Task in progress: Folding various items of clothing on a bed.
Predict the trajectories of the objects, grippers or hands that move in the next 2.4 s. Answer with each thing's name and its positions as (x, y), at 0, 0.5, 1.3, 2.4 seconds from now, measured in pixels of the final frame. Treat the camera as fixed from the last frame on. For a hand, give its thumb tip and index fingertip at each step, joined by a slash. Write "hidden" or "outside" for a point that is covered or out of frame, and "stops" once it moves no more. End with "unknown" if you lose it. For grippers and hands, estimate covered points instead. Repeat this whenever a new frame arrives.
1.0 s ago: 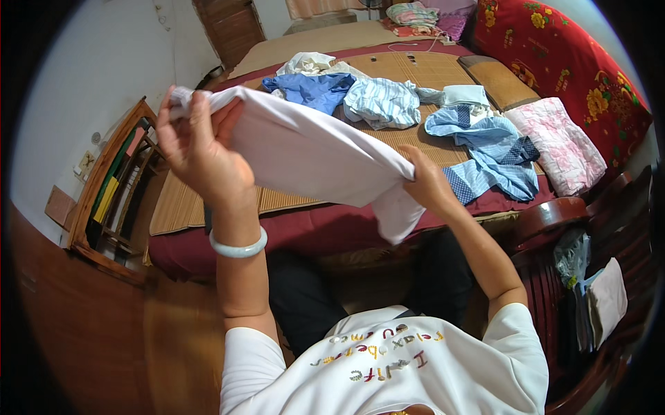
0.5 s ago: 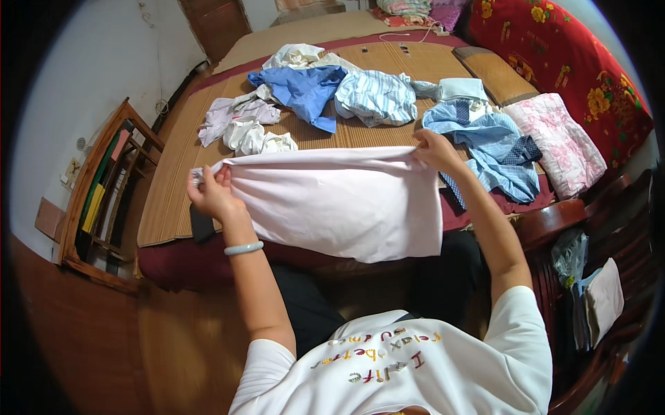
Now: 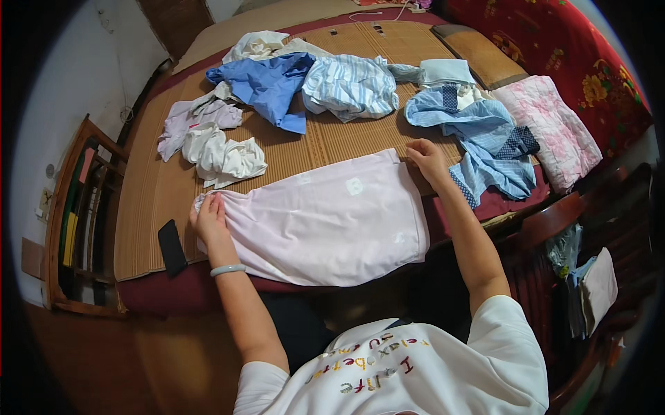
left hand: (208, 196)/(200, 195) (199, 209)/(194, 208) (192, 209)/(183, 212) (216, 225)/(203, 204)
right hand: (407, 149)/(407, 148) (402, 162)/(407, 159) (386, 151)/(390, 148) (416, 148)/(415, 136)

